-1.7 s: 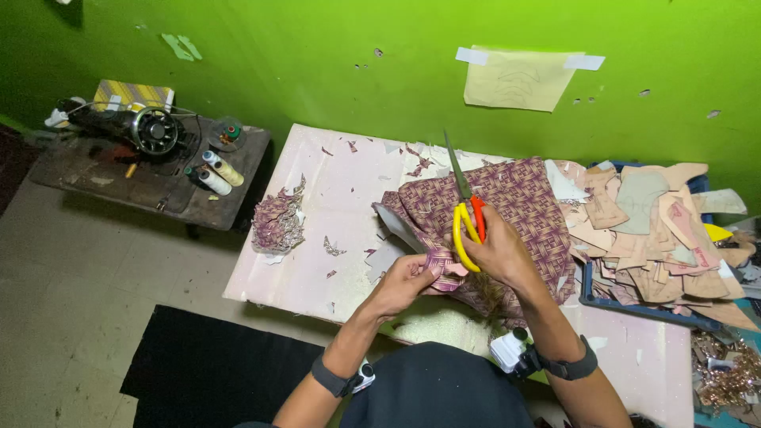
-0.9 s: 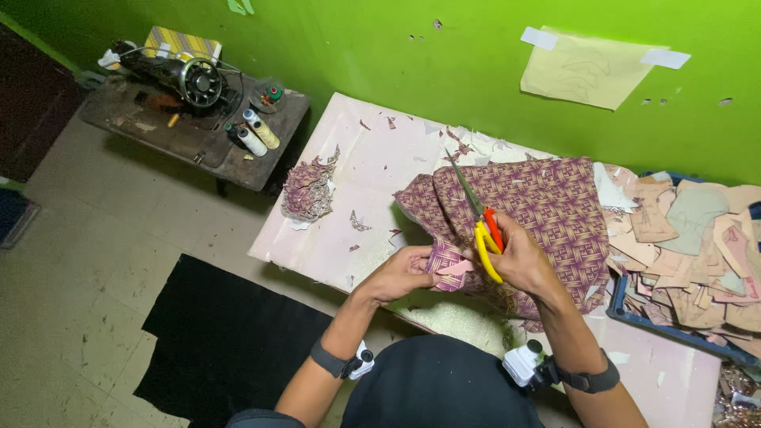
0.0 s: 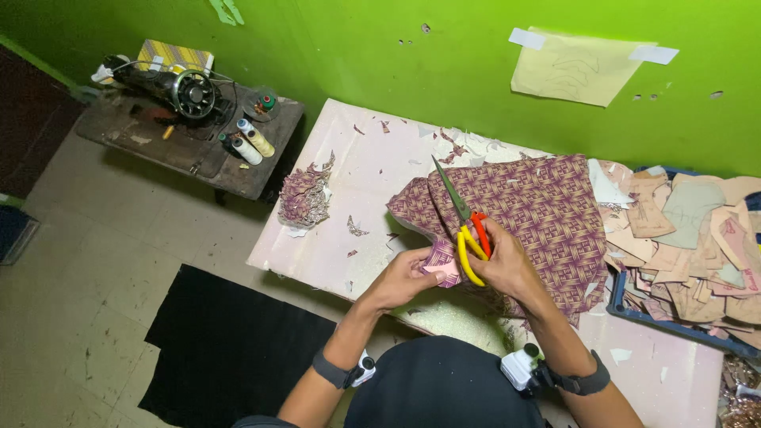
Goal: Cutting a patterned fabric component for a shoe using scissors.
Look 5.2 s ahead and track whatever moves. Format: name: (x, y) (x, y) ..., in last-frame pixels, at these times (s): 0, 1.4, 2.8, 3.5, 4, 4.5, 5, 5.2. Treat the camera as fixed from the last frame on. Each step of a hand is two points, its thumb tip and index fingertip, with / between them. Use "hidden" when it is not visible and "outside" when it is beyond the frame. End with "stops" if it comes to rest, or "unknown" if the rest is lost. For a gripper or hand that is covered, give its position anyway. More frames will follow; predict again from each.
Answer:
scissors with yellow and red handles: (466, 220) (515, 207) (513, 215) (508, 289) (480, 335) (496, 345) (492, 332) (486, 327)
purple and gold patterned fabric sheet: (517, 226) (520, 228) (522, 229) (517, 231) (520, 243) (527, 247) stops
pink scalloped template with fabric backing: (442, 271) (464, 244) (467, 252) (448, 248) (439, 262) (461, 266) (467, 283) (461, 282)
left hand: (444, 276)/(454, 260) (452, 256)/(456, 236) (460, 264)/(454, 233) (440, 262)/(438, 228) (430, 276)/(433, 244) (453, 279)/(448, 244) (455, 296)/(454, 259) (451, 298)/(448, 259)
right hand: (464, 255)/(469, 235) (470, 235)/(493, 227) (471, 242)/(492, 232) (503, 297)/(509, 311) (495, 343)/(483, 371) (501, 359)/(491, 380) (502, 337)/(481, 356) (500, 335)/(477, 357)

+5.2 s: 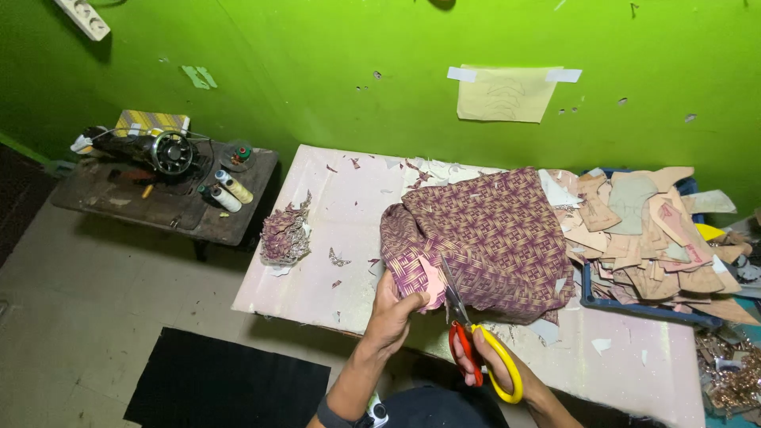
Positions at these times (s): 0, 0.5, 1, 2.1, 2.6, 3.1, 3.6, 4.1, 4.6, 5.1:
scissors with yellow and red handles: (465, 323) (471, 326) (473, 322) (465, 317) (491, 305) (442, 254) (442, 251) (452, 240) (446, 242) (448, 255)
purple and gold patterned fabric sheet: (485, 241) (479, 242) (479, 241) (469, 243) (467, 240) (466, 241) (465, 242) (474, 238) (483, 230) (493, 231)
pink scalloped template with fabric backing: (433, 281) (431, 283) (428, 288) (413, 301) (399, 292) (402, 298) (406, 305) (410, 287) (407, 290) (409, 301)
left hand: (426, 296)/(419, 262) (423, 297)/(417, 263) (419, 300)/(416, 262) (399, 311)/(411, 276) (385, 299)/(395, 275) (388, 308)/(402, 270) (392, 313)/(405, 282) (393, 292)/(386, 272) (403, 294)/(397, 278) (413, 303)/(407, 289)
right hand: (477, 328)/(461, 354) (481, 332)/(480, 364) (481, 323)/(474, 353) (485, 315)/(477, 348) (514, 313)/(506, 334) (418, 298)/(428, 286) (414, 286)/(427, 279) (425, 271)/(435, 263) (422, 274)/(432, 266) (427, 286)/(437, 280)

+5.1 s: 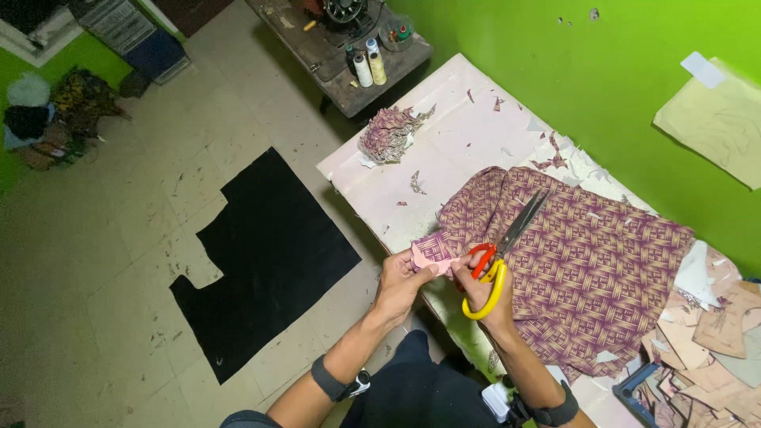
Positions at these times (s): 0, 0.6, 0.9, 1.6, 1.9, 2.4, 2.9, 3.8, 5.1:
scissors with yellow and red handles: (501, 252) (476, 316) (466, 309) (471, 291) (475, 279) (481, 266) (476, 258) (458, 266) (449, 308)
purple and gold patterned fabric sheet: (566, 264) (564, 269) (568, 269) (573, 259) (568, 253) (556, 246) (555, 243) (552, 249) (529, 263)
pink scalloped template with fabric backing: (434, 264) (407, 262) (410, 271) (407, 272) (409, 265) (410, 251) (410, 242) (419, 249) (443, 286)
left hand: (436, 268)/(440, 253) (413, 265)/(417, 248) (415, 277)/(417, 255) (414, 278)/(408, 258) (416, 271)/(406, 250) (414, 259)/(404, 237) (414, 252)/(401, 233) (420, 253)/(401, 233) (443, 291)/(453, 276)
right hand: (459, 264)/(471, 266) (482, 330)/(479, 340) (477, 321)/(462, 336) (492, 302)/(481, 313) (500, 294)/(493, 298) (509, 280)/(502, 281) (501, 275)/(494, 277) (482, 284)/(473, 287) (452, 328)/(431, 320)

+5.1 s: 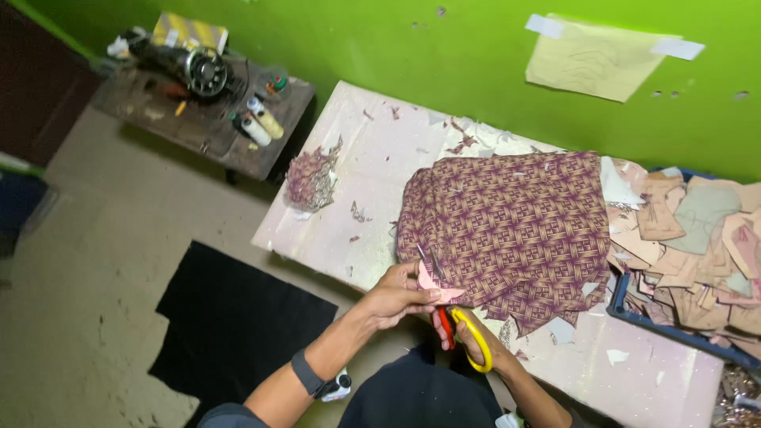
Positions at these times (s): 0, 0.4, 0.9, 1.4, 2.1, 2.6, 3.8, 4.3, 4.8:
scissors with yellow and red handles: (449, 306) (480, 279) (635, 263) outside outside outside outside outside (753, 287)
pink scalloped template with fabric backing: (435, 289) (447, 282) (539, 238) (649, 235) (760, 232) (732, 249) (701, 219) (741, 174) outside
left hand: (437, 293)/(439, 276) (446, 288)/(441, 275) (542, 247)/(524, 228) (627, 226)/(619, 221) (751, 225)/(745, 198) (721, 262)/(714, 246) (733, 243)/(720, 221) (758, 195)/(742, 173) outside
right hand: (462, 323)/(440, 326) (488, 296)/(463, 298) (546, 260)/(569, 260) (673, 248)/(718, 257) outside (748, 242)/outside (714, 249)/(750, 252) (727, 264)/(734, 267) outside/(700, 279)

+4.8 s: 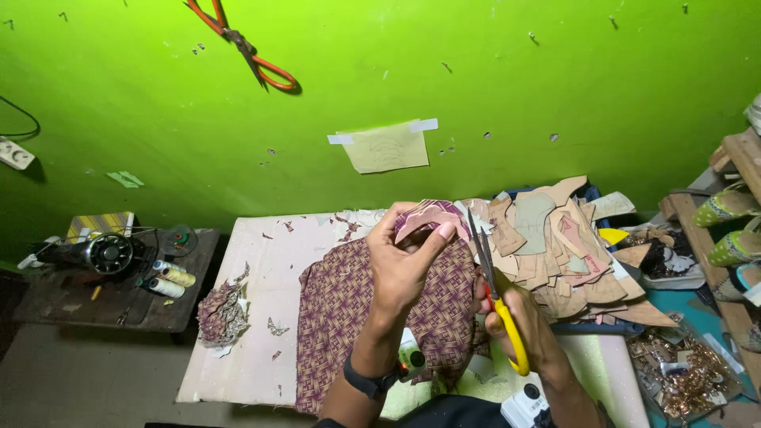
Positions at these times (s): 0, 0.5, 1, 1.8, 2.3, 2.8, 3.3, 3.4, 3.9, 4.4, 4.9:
scissors with yellow and red handles: (495, 295) (486, 300) (486, 300) (490, 305) (490, 305) (490, 305) (493, 302) (493, 301) (472, 287) (535, 280) (494, 269)
pink scalloped template with fabric backing: (433, 216) (433, 229) (434, 232) (433, 234) (435, 237) (440, 241) (449, 245) (451, 244) (386, 251) (428, 257) (461, 275)
left hand: (448, 228)/(437, 213) (445, 238)/(436, 225) (448, 242)/(437, 229) (447, 246)/(435, 229) (450, 248)/(439, 233) (452, 253)/(441, 238) (462, 257)/(452, 242) (462, 254)/(452, 237) (398, 257)/(392, 245) (437, 273)/(432, 256) (467, 291)/(465, 279)
right hand: (492, 321)/(481, 298) (482, 323)/(473, 305) (498, 333)/(472, 310) (486, 330)/(486, 317) (490, 338)/(483, 317) (489, 336)/(486, 315) (491, 334)/(483, 314) (485, 328)/(483, 318) (489, 316)/(498, 285) (512, 300)/(515, 284) (482, 289)/(492, 263)

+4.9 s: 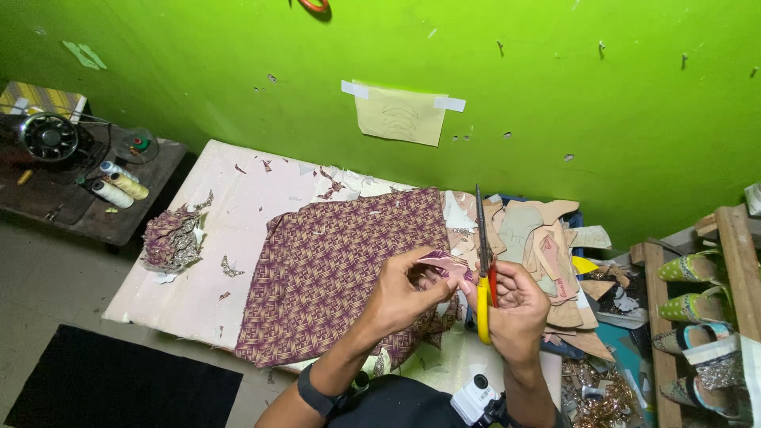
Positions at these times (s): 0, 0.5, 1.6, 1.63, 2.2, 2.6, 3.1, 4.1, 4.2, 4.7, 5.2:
scissors with yellow and red handles: (484, 269) (482, 312) (464, 324) (464, 324) (469, 328) (471, 331) (469, 329) (467, 324) (467, 324) (504, 305) (506, 302)
pink scalloped template with fabric backing: (449, 266) (432, 245) (433, 251) (433, 251) (438, 256) (438, 258) (439, 261) (448, 272) (448, 272) (449, 288) (451, 285)
left hand: (452, 284)/(453, 271) (437, 258)/(436, 240) (437, 263)/(435, 248) (436, 263)/(435, 247) (440, 271)/(440, 256) (439, 275)/(439, 259) (442, 280)/(441, 266) (450, 289)/(452, 272) (450, 288)/(453, 271) (445, 306)/(442, 293) (447, 295)/(444, 288)
right hand: (466, 285)/(484, 263) (465, 328)/(473, 315) (463, 363)/(451, 337) (463, 363)/(453, 337) (467, 372)/(459, 338) (466, 371)/(463, 339) (463, 370)/(461, 338) (463, 365)/(451, 327) (466, 366)/(451, 331) (464, 309)/(482, 294) (468, 299)/(483, 291)

